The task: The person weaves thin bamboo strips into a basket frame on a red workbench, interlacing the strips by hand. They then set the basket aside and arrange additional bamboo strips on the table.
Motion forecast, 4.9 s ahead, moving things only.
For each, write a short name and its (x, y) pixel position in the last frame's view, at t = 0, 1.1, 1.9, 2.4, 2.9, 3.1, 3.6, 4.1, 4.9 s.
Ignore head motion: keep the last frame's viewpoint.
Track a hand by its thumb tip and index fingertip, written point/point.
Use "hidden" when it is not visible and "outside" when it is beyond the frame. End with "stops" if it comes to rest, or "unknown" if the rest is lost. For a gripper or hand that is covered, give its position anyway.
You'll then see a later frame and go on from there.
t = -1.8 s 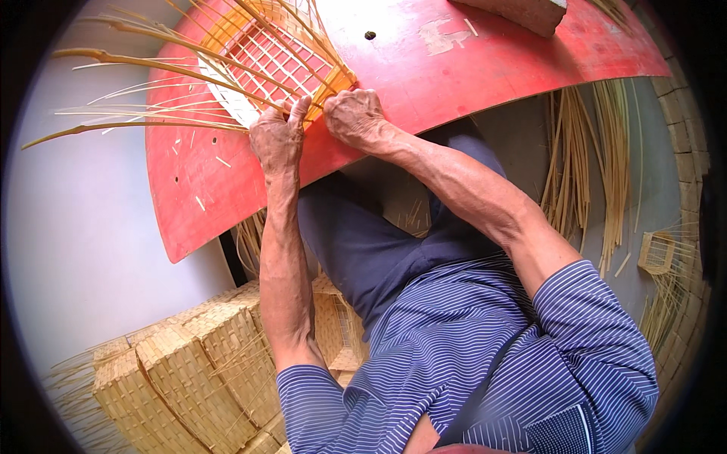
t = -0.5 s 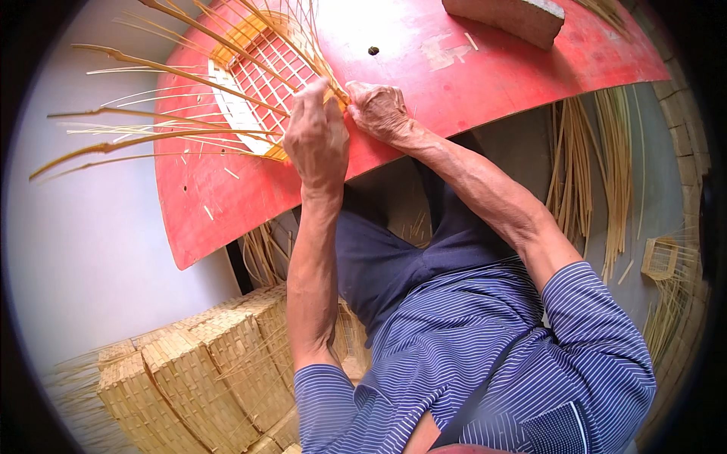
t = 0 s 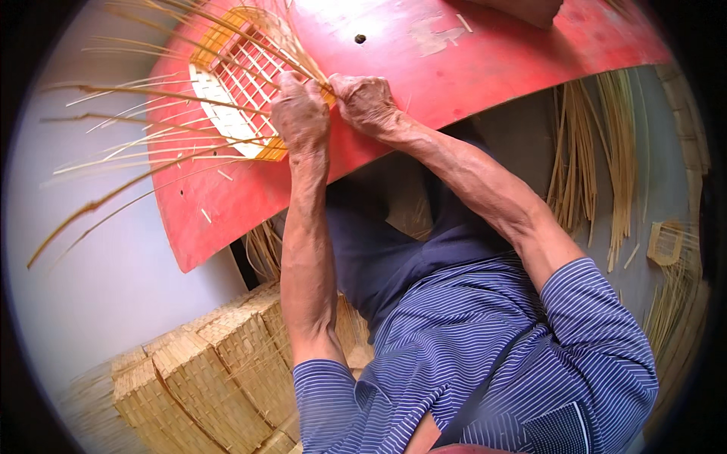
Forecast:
rectangular woven bamboo basket: (252, 82) (254, 89) (247, 96) (260, 85) (256, 87) (256, 86) (253, 86) (259, 81) (254, 87)
left hand: (312, 80)/(298, 79) (280, 149)/(284, 137) (247, 152)/(233, 138) (249, 127)/(246, 130) (246, 127)/(241, 129) (245, 128)/(240, 129) (246, 129)/(239, 130) (246, 130)/(241, 131) (248, 135)/(240, 136)
right hand: (342, 90)/(339, 87) (358, 63)/(355, 53) (303, 99)/(298, 81) (304, 86)/(316, 80) (318, 52)/(326, 39) (317, 51)/(328, 45) (294, 79)/(304, 65) (293, 77)/(293, 77) (336, 42)/(340, 34)

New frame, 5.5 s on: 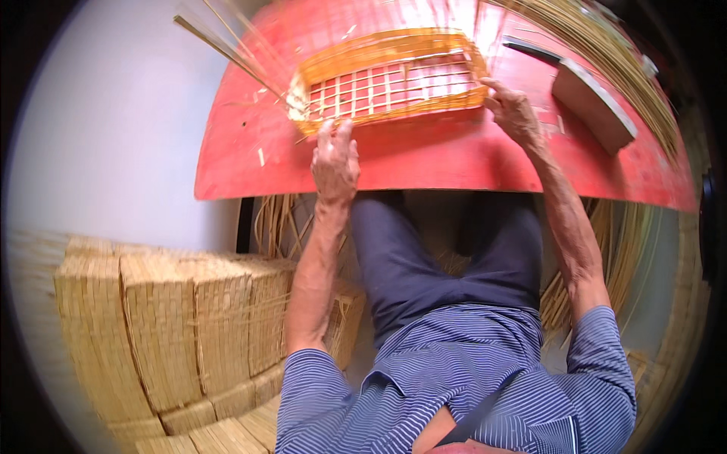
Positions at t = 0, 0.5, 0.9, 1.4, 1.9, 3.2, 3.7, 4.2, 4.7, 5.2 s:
left hand: (347, 143)/(341, 125) (308, 134)/(300, 117) (318, 136)/(318, 131) (321, 139)/(317, 136) (321, 138)/(318, 135) (341, 139)/(338, 135) (406, 165)/(394, 133) (365, 133)/(358, 128) (369, 135)/(361, 134) (379, 135)/(369, 138)
right hand: (485, 99)/(481, 80) (480, 98)/(485, 96) (480, 102)/(494, 95) (476, 93)/(493, 90) (475, 96)/(491, 88) (352, 115)/(369, 118) (459, 89)/(456, 77) (420, 130)/(430, 122) (424, 129)/(434, 124) (430, 110)/(445, 115)

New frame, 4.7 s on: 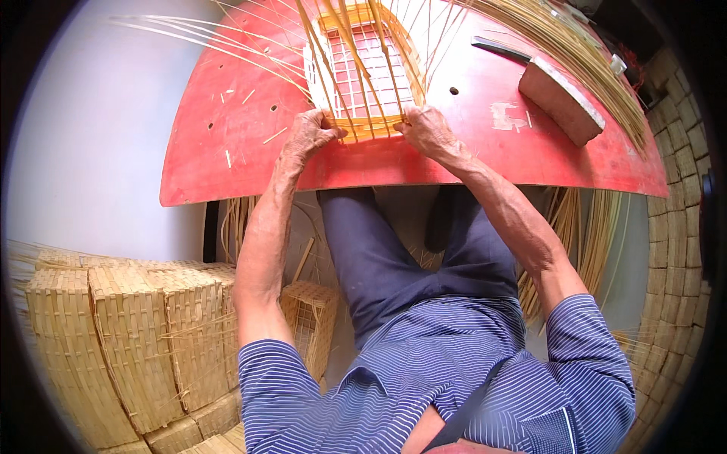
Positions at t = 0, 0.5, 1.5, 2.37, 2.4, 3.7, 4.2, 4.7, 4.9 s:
rectangular woven bamboo basket: (363, 70) (368, 77) (368, 80) (370, 76) (370, 75) (393, 85) (379, 83) (407, 99) (406, 109)
left hand: (345, 132)/(337, 131) (356, 131)/(344, 134) (361, 122)/(344, 132) (363, 135)/(355, 131) (362, 135)/(354, 131) (307, 116)/(308, 103) (301, 109)/(303, 102) (329, 18)/(328, 33) (349, 35)/(344, 51)
right hand: (399, 126)/(410, 121) (407, 106)/(422, 112) (396, 119)/(404, 120) (409, 125)/(420, 116) (409, 125)/(420, 116) (425, 161)/(430, 141) (407, 145)/(424, 137) (473, 73)/(503, 96) (482, 65)/(505, 78)

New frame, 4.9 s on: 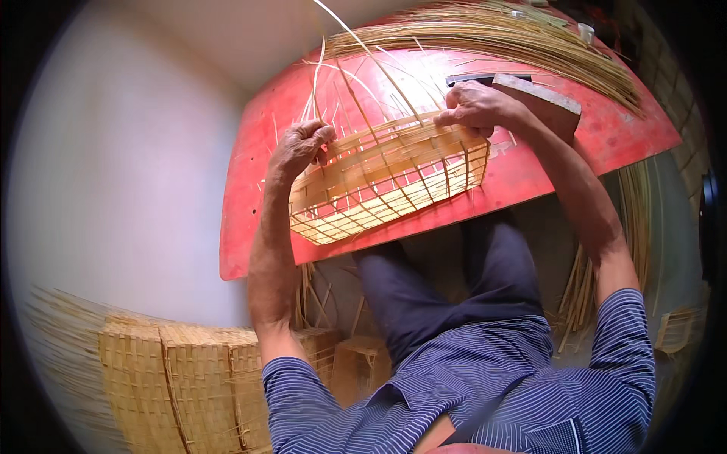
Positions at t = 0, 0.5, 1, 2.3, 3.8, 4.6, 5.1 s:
rectangular woven bamboo basket: (389, 174) (380, 181) (389, 182) (373, 185) (373, 179) (382, 181) (380, 182)
left hand: (330, 128)/(332, 140) (326, 133)/(327, 145) (317, 139)/(319, 137) (383, 195)/(347, 155) stops
right hand: (436, 114)/(461, 116) (342, 146)/(364, 139) (356, 141)/(368, 141) (369, 125)/(384, 128) (379, 113)/(395, 107) (405, 111)/(424, 115) (380, 117)/(396, 108)

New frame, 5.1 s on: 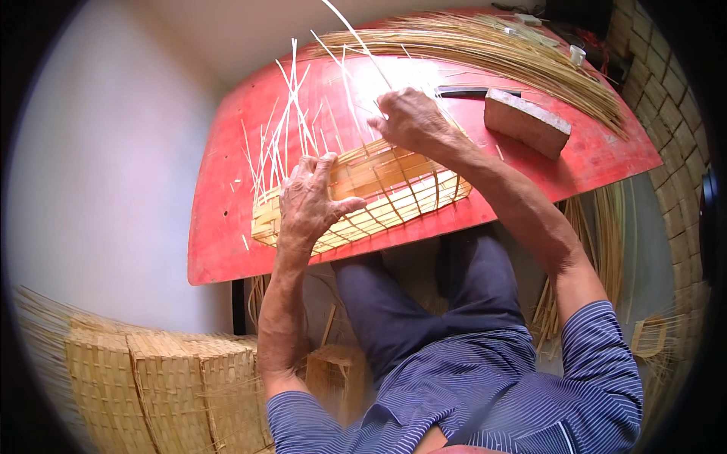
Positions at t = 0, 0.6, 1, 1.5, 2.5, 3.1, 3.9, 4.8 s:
rectangular woven bamboo basket: (369, 191) (367, 192) (370, 186) (369, 186) (376, 185) (368, 189) (339, 163) (598, 280)
left hand: (367, 207)/(332, 159) (368, 206)/(334, 156) (366, 204)/(330, 156) (354, 197)/(317, 152) (314, 124)/(315, 116) (248, 160)/(248, 152) (291, 171)/(294, 164) (556, 176)/(565, 158)
right hand: (375, 122)/(391, 114) (388, 127)/(396, 126) (420, 88)/(434, 101) (424, 111)/(438, 113) (451, 114)/(463, 130) (454, 109)/(460, 128) (511, 108)/(477, 126) (645, 398)/(639, 376)

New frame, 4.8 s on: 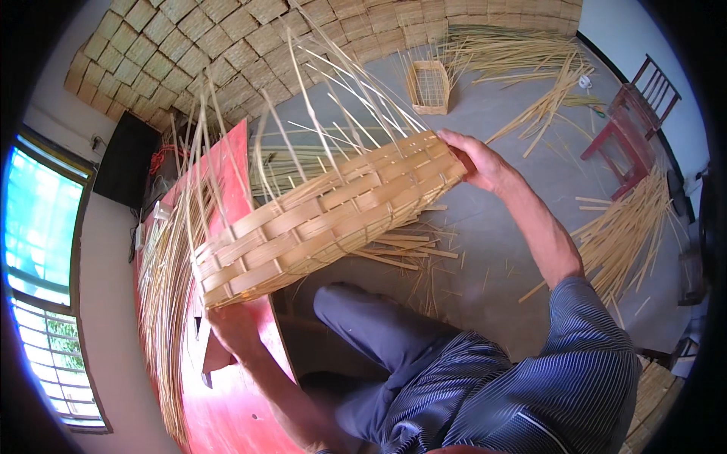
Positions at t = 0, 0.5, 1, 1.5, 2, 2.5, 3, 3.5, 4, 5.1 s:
rectangular woven bamboo basket: (332, 218) (322, 92) (337, 102) (337, 102) (337, 102) (337, 102) (337, 102) hidden hidden hidden
reddish-gray brick: (216, 350) (216, 350) (216, 350) (216, 350) (216, 350) (216, 350) (222, 325) (179, 329) (182, 348) (187, 335)
left hand: (227, 306)/(210, 299) (254, 168)/(261, 166) (302, 267)/(300, 264) (270, 307)/(263, 298) (277, 412)/(278, 414) outside outside outside stops
right hand: (443, 127)/(421, 143) (392, 14)/(398, 28) (404, 199)/(411, 205) (324, 201)/(334, 196) (307, 257)/(309, 249) (195, 275)/(186, 265) (236, 325)/(213, 310) (180, 327)/(171, 319) (176, 352)/(173, 340) (171, 325)/(168, 323)

